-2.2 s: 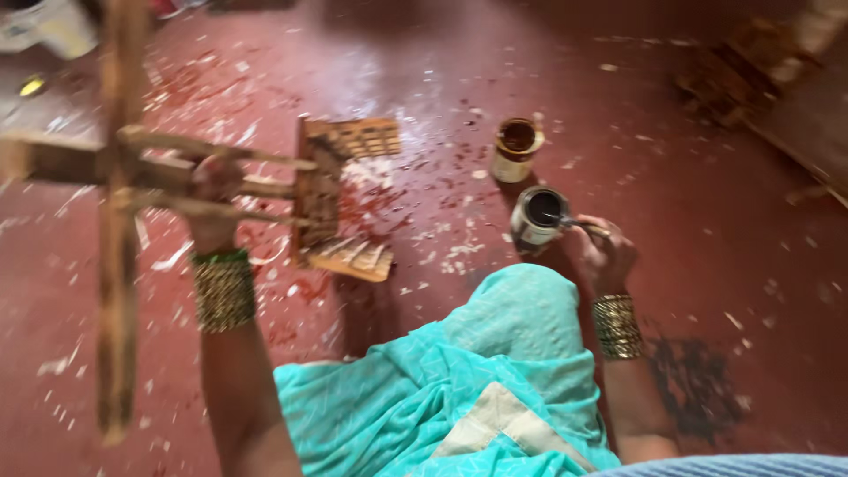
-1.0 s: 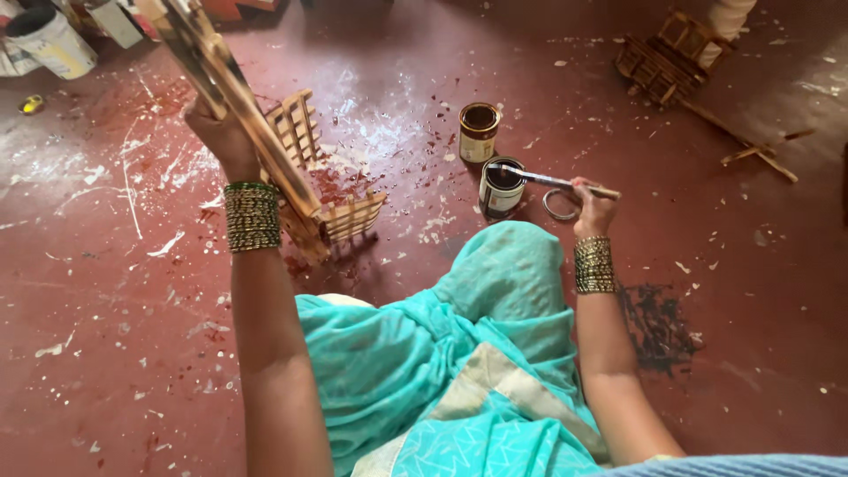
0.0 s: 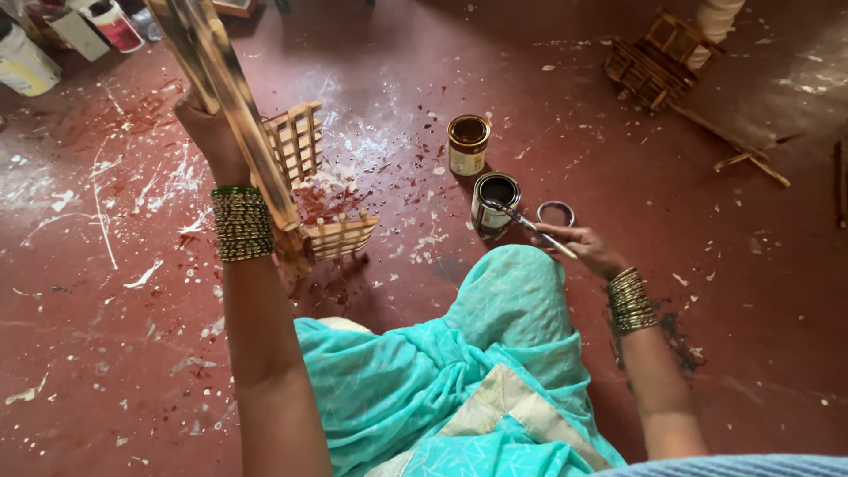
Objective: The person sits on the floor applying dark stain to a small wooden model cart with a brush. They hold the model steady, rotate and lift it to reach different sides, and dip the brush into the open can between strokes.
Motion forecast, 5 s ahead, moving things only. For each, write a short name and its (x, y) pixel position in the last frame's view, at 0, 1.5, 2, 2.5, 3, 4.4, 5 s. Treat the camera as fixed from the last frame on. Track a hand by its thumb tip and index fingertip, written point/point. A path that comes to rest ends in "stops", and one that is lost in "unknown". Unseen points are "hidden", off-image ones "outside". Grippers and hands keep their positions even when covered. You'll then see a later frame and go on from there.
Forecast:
wooden model cart: (272, 186) (256, 192) (253, 194) (253, 195) (257, 197) (272, 183) (279, 184)
paintbrush: (533, 228) (546, 234) (551, 235) (549, 232) (553, 225) (363, 232) (364, 222)
left hand: (235, 74)/(238, 88) (187, 106)/(188, 108) (185, 109)/(185, 108) (186, 104)/(184, 99) (191, 92)/(189, 83) (215, 123)/(213, 123) (231, 127)/(227, 109)
right hand: (550, 243)/(533, 223) (567, 253)/(562, 240) (572, 254)/(565, 243) (571, 249)/(562, 246) (577, 248)/(569, 241) (411, 239)/(393, 223) (410, 230)/(394, 215)

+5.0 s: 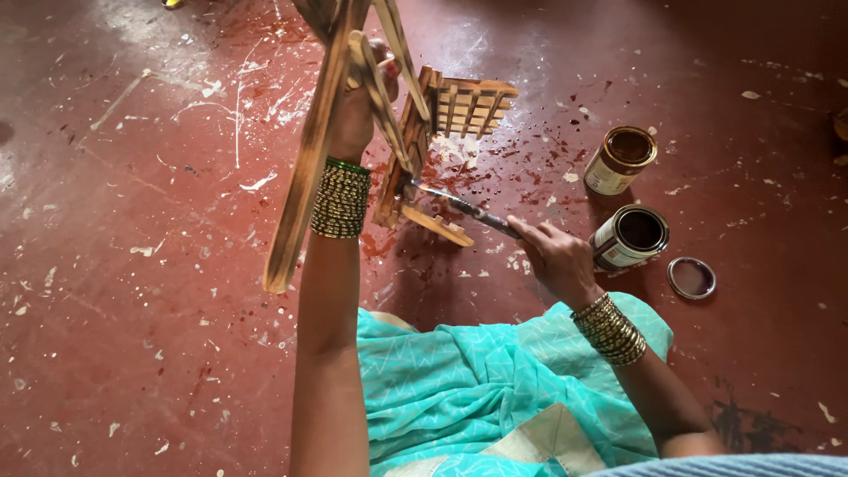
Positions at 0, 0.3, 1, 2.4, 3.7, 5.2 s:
paintbrush: (474, 212) (474, 216) (481, 236) (503, 232) (515, 241) (504, 217)
left hand: (380, 71)/(382, 50) (389, 59)/(394, 44) (380, 21)/(372, 24) (390, 16)/(392, 31) (372, 20)/(374, 33) (387, 21)/(387, 33)
right hand: (520, 238)/(510, 216) (521, 242)/(509, 218) (538, 271)/(526, 247) (544, 269)/(537, 246) (576, 277)/(554, 250) (550, 256)/(541, 236)

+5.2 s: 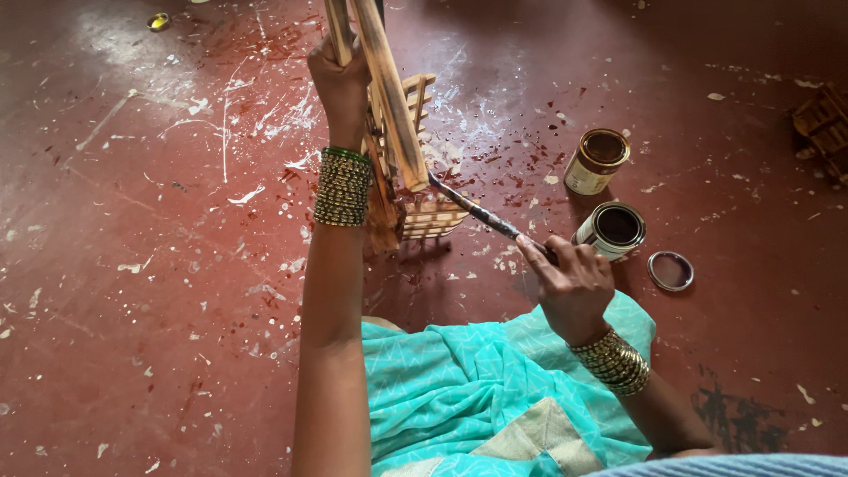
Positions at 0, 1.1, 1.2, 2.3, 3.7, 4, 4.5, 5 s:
paintbrush: (488, 219) (492, 233) (495, 233) (478, 241) (461, 222) (432, 263) (429, 267) (425, 261)
left hand: (368, 36)/(369, 48) (360, 37)/(365, 46) (360, 37)/(366, 49) (347, 86)/(345, 73) (394, 85)/(394, 79) (377, 59)/(378, 44) (341, 54)/(330, 45) (346, 55)/(337, 41)
right hand: (534, 253)/(523, 235) (550, 270)/(534, 249) (555, 264)/(537, 244) (544, 267)/(523, 248) (522, 243)/(510, 223) (482, 305)/(470, 277) (457, 299)/(450, 272) (460, 300)/(453, 273)

